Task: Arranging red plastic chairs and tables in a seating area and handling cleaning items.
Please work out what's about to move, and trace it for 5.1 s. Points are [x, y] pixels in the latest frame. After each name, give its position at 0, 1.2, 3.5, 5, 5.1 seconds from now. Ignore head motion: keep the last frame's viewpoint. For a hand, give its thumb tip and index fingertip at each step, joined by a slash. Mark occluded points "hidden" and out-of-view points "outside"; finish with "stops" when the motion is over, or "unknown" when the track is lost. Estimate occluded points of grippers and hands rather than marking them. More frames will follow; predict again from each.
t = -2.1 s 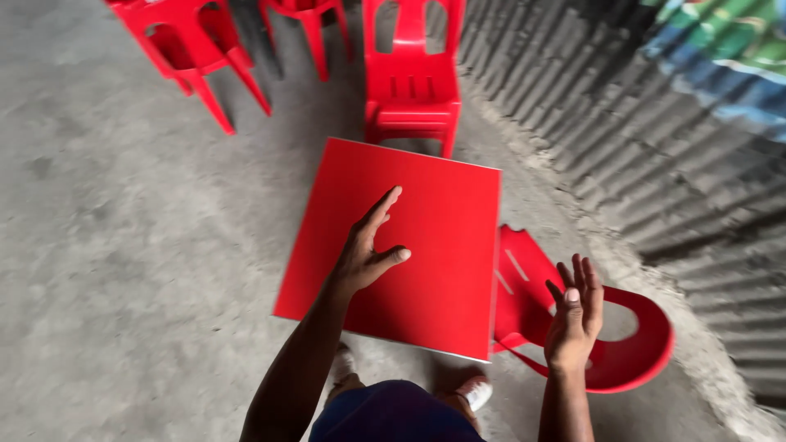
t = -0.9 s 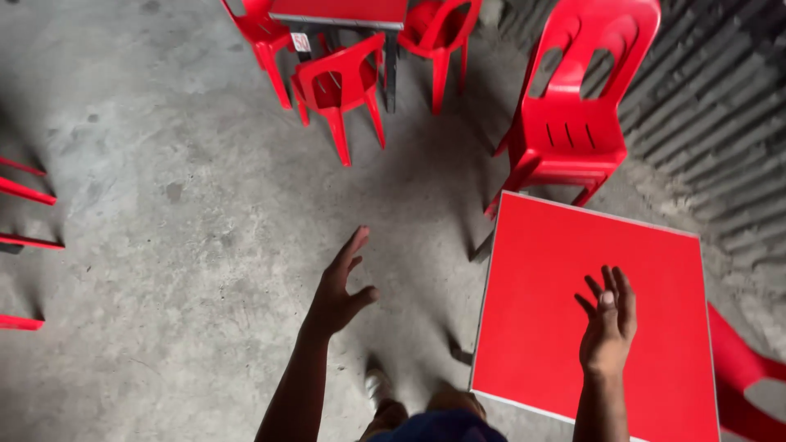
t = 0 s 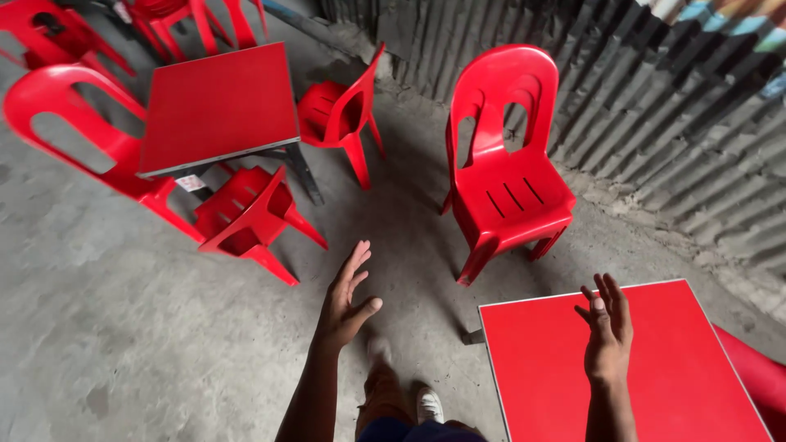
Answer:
red plastic chair: [506, 172] [496, 162] [429, 312] outside outside
left hand: [381, 300]/[358, 242] [472, 199]/[451, 194] [258, 335]/[267, 324] outside outside
right hand: [599, 297]/[607, 275] [560, 182]/[573, 186] outside outside outside

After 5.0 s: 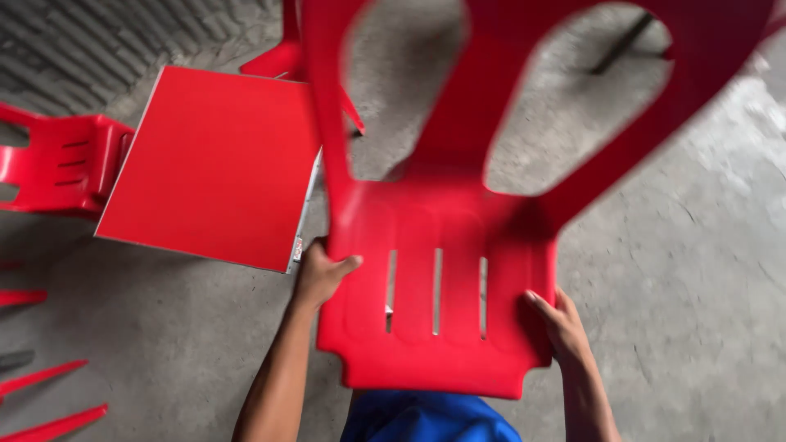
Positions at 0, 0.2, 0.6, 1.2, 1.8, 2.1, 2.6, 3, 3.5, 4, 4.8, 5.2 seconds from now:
red plastic chair: [442, 227] [457, 206] [438, 194] [391, 195] [385, 192] [390, 185] stops
left hand: [360, 258]/[349, 247] [380, 223]/[360, 211] [373, 193]/[361, 180] [346, 183]/[339, 171] [347, 189]/[329, 172] [391, 198]/[373, 189] [357, 211]/[329, 188] [230, 329]/[179, 296] outside outside outside outside
right hand: [530, 294]/[526, 286] [521, 279]/[517, 271] [456, 255]/[457, 252] [398, 255]/[402, 254] [390, 254]/[395, 261] [432, 231]/[436, 226] [488, 184]/[489, 171] [407, 199]/[403, 170] [226, 297]/[217, 258] [118, 219]/[121, 190] outside outside

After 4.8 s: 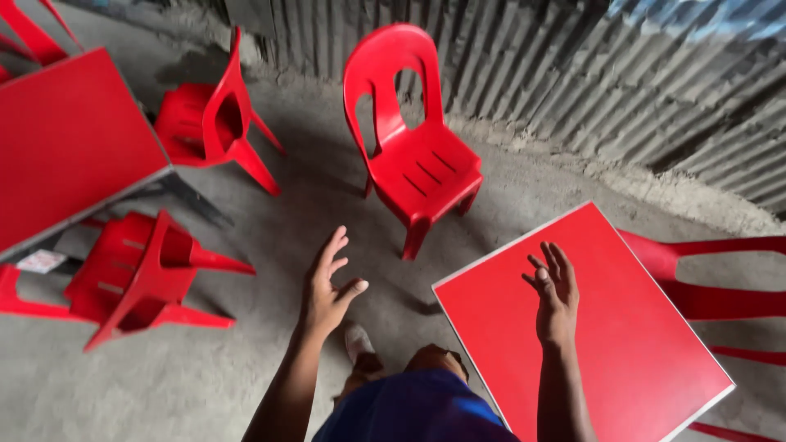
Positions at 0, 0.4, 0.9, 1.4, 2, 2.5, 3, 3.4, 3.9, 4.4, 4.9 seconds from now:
red plastic chair: [411, 153] [411, 153] [407, 161] [401, 162] [397, 109] [375, 133] [325, 227] [330, 352] [359, 405] outside outside
left hand: [368, 276]/[339, 225] [376, 144]/[350, 112] [390, 180]/[368, 186] [389, 188]/[383, 190] [343, 118]/[339, 113] [244, 160]/[248, 147] [159, 314]/[156, 279] outside/[158, 414] [249, 406]/[252, 371] [419, 406]/[436, 387] [472, 418]/[484, 414]
right hand: [543, 264]/[552, 240] [496, 149]/[507, 136] [464, 133]/[475, 127] [463, 141]/[471, 142] [513, 113]/[509, 109] [504, 193]/[514, 181] [460, 319]/[496, 288] outside/[493, 417] outside outside outside

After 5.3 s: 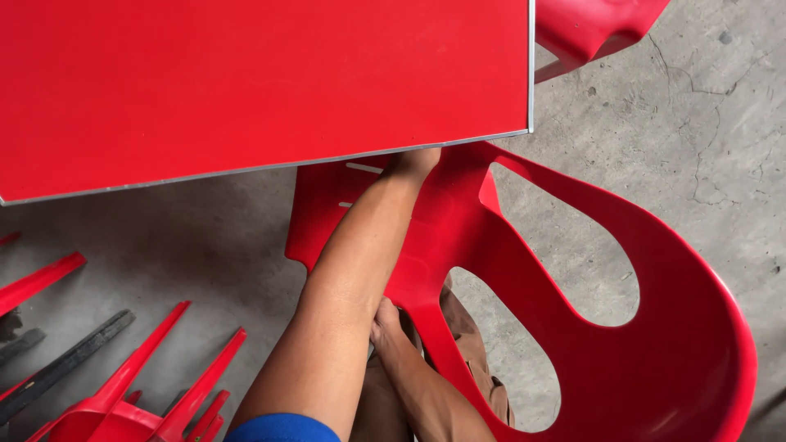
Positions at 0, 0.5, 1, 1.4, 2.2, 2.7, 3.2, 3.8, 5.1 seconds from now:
red plastic chair: [454, 227] [431, 218] [392, 214] stops
left hand: [437, 155]/[440, 130] [391, 153]/[394, 116] [113, 407]/[75, 330] outside unknown
right hand: [367, 285]/[356, 281] [353, 265]/[341, 265] [291, 294]/[314, 274] outside unknown

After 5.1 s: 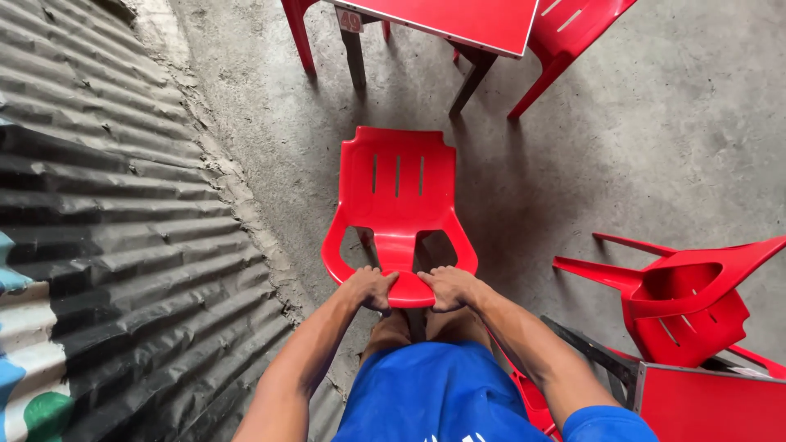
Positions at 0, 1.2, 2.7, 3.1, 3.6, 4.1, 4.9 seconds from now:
red plastic chair: [397, 203] [418, 103] hidden hidden hidden hidden hidden
left hand: [384, 309]/[394, 272] [471, 151]/[459, 124] outside outside outside outside outside
right hand: [431, 304]/[421, 270] [508, 124]/[479, 115] outside outside outside outside outside

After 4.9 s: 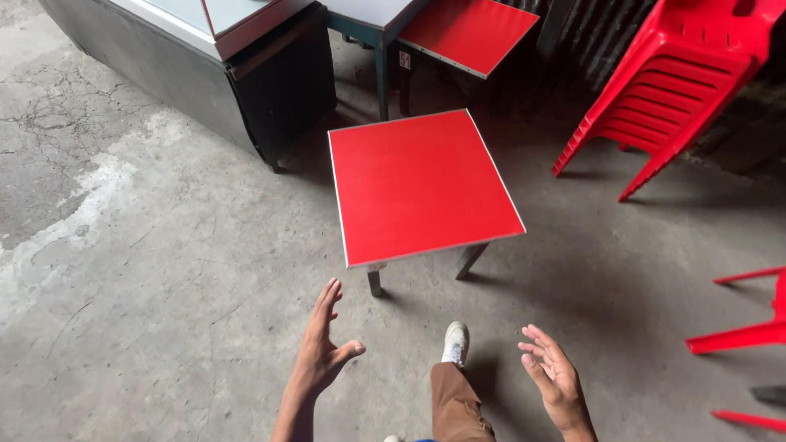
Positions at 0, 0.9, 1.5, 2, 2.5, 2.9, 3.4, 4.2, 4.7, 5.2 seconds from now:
square red-topped table: [421, 184] [421, 184] [419, 190] [421, 188] [474, 195] [494, 196] [492, 207] stops
left hand: [370, 347]/[333, 281] [356, 174]/[334, 157] [345, 204]/[333, 216] [343, 199]/[335, 213] [395, 189]/[390, 202] [420, 170]/[407, 181] [424, 171]/[409, 179] [421, 173]/[408, 181] [451, 133]/[441, 124] [444, 116]/[433, 103]
right hand: [526, 358]/[530, 329] [503, 159]/[505, 156] [491, 164]/[504, 171] [497, 166]/[505, 182] [559, 181]/[566, 199] [584, 216]/[582, 235] [581, 236]/[576, 254] [575, 229]/[579, 246] [584, 190]/[597, 197] [591, 159]/[586, 160]

